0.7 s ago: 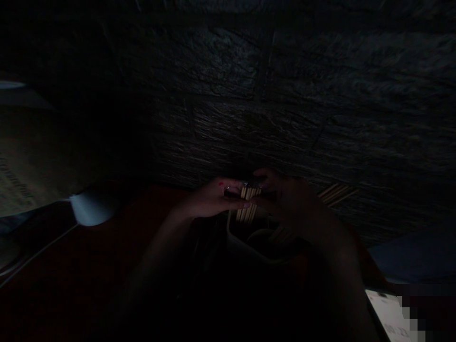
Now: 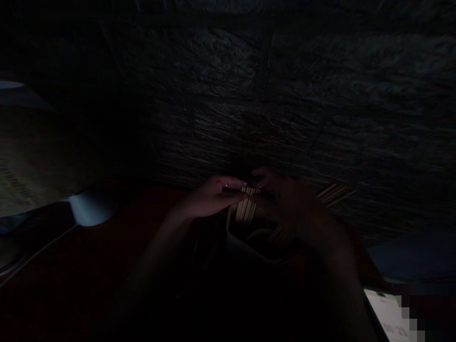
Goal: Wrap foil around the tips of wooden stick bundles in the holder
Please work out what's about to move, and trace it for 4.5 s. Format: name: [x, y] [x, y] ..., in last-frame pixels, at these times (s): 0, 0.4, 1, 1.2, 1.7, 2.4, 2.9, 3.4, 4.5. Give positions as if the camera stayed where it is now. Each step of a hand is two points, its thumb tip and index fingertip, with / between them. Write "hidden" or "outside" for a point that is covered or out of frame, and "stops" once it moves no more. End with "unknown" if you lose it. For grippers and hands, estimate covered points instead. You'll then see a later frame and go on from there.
left hand: [248, 197]/[254, 193] [247, 198]/[254, 193] [245, 194]/[249, 187] [245, 189]/[248, 184] [244, 186]/[247, 186] [244, 190]/[247, 188] [247, 186]/[247, 187] [248, 191]/[249, 182] [249, 198]/[250, 186]
right hand: [253, 194]/[249, 176] [253, 193]/[249, 175] [250, 191]/[245, 172] [249, 189]/[244, 173] [252, 185]/[246, 172] [251, 186]/[247, 172] [251, 185]/[247, 169] [254, 185]/[248, 168] [258, 191]/[251, 170]

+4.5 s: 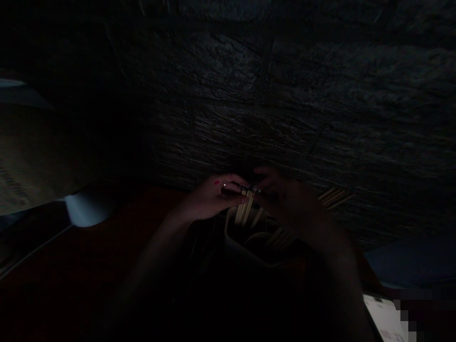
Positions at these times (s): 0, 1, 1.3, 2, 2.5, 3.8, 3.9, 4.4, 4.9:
left hand: [248, 201]/[250, 189] [252, 202]/[253, 192] [251, 202]/[252, 191] [246, 202]/[247, 187] [217, 187]/[210, 172] [203, 204]/[203, 211] [215, 190]/[213, 190] [243, 210]/[246, 194] [246, 215]/[255, 211]
right hand: [257, 194]/[251, 173] [257, 194]/[251, 171] [267, 201]/[260, 180] [302, 206]/[298, 201] [324, 296]/[326, 319] [258, 273]/[256, 286] [249, 245]/[246, 245] [253, 212]/[249, 195] [254, 211]/[249, 192]

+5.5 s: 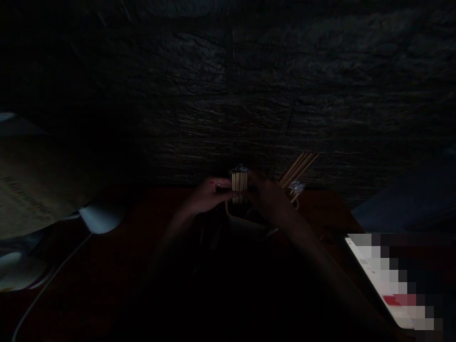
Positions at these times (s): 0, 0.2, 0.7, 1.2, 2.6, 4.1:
left hand: [239, 194]/[242, 192] [239, 194]/[241, 193] [240, 196]/[243, 189] [240, 189]/[237, 192] [244, 189]/[245, 192] [243, 185]/[244, 184]
right hand: [245, 190]/[239, 180] [244, 190]/[240, 179] [249, 190]/[242, 182] [252, 186]/[244, 182] [251, 185]/[245, 186] [252, 187]/[246, 170]

